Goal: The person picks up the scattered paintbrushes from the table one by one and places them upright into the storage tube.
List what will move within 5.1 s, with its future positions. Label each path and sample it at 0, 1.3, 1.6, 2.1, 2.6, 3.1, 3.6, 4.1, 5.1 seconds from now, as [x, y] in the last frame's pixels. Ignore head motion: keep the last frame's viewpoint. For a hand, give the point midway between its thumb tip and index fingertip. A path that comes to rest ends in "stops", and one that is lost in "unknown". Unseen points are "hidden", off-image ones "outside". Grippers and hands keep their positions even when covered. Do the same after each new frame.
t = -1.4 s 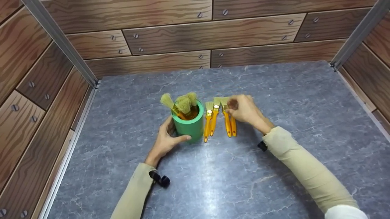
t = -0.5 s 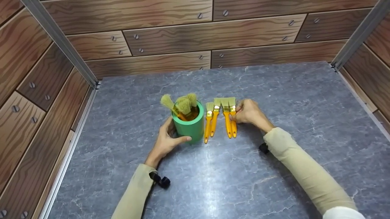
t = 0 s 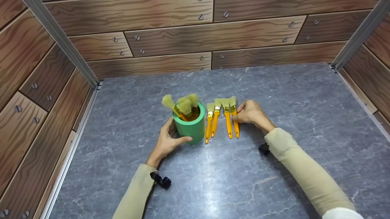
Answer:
orange-handled paintbrush: [235, 118] [224, 89] [215, 87] [199, 88] hidden hidden hidden hidden hidden
right hand: [239, 119] [228, 95] [220, 93] [205, 94] [197, 99] [204, 100] [216, 103] [224, 110] [233, 122]

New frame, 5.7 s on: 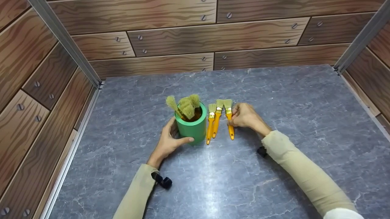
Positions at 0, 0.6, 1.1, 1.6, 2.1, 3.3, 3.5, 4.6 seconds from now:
orange-handled paintbrush: [230, 120] [231, 119] [231, 105] [228, 97] [221, 94] [206, 89] [202, 90] hidden
right hand: [235, 122] [236, 124] [236, 112] [232, 106] [225, 104] [210, 98] [207, 98] [211, 102]

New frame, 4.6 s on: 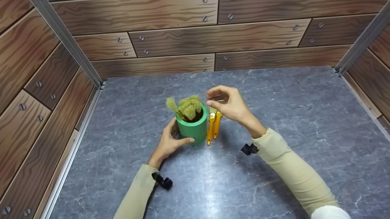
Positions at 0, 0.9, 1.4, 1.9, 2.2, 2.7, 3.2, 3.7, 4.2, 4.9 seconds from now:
orange-handled paintbrush: [218, 120] [218, 120] [218, 120] [218, 120] [221, 119] [222, 118] [223, 118] [223, 116] [224, 108] [220, 96]
right hand: [212, 103] [222, 114] [223, 122] [222, 124] [225, 123] [228, 123] [229, 121] [229, 120] [229, 115] [224, 105]

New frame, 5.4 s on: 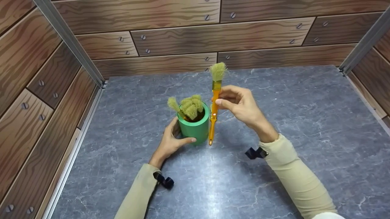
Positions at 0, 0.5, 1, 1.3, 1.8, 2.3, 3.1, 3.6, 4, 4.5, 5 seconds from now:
orange-handled paintbrush: [216, 93] [206, 95] [199, 100] hidden hidden hidden hidden hidden hidden hidden hidden
orange-handled paintbrush: [213, 125] [213, 125] [213, 125] [213, 125] [213, 125] [213, 125] [213, 125] [213, 124] [215, 124] [218, 122] [216, 116]
right hand: [220, 102] [210, 104] [204, 108] [206, 108] [212, 107] [217, 109] [218, 123] [218, 126] [220, 127] [223, 125] [221, 118]

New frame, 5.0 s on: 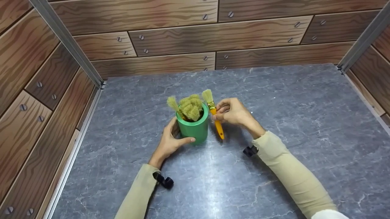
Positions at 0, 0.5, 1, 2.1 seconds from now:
orange-handled paintbrush: [215, 115] [216, 104] [213, 93] hidden
right hand: [220, 118] [221, 109] [217, 100] [209, 102]

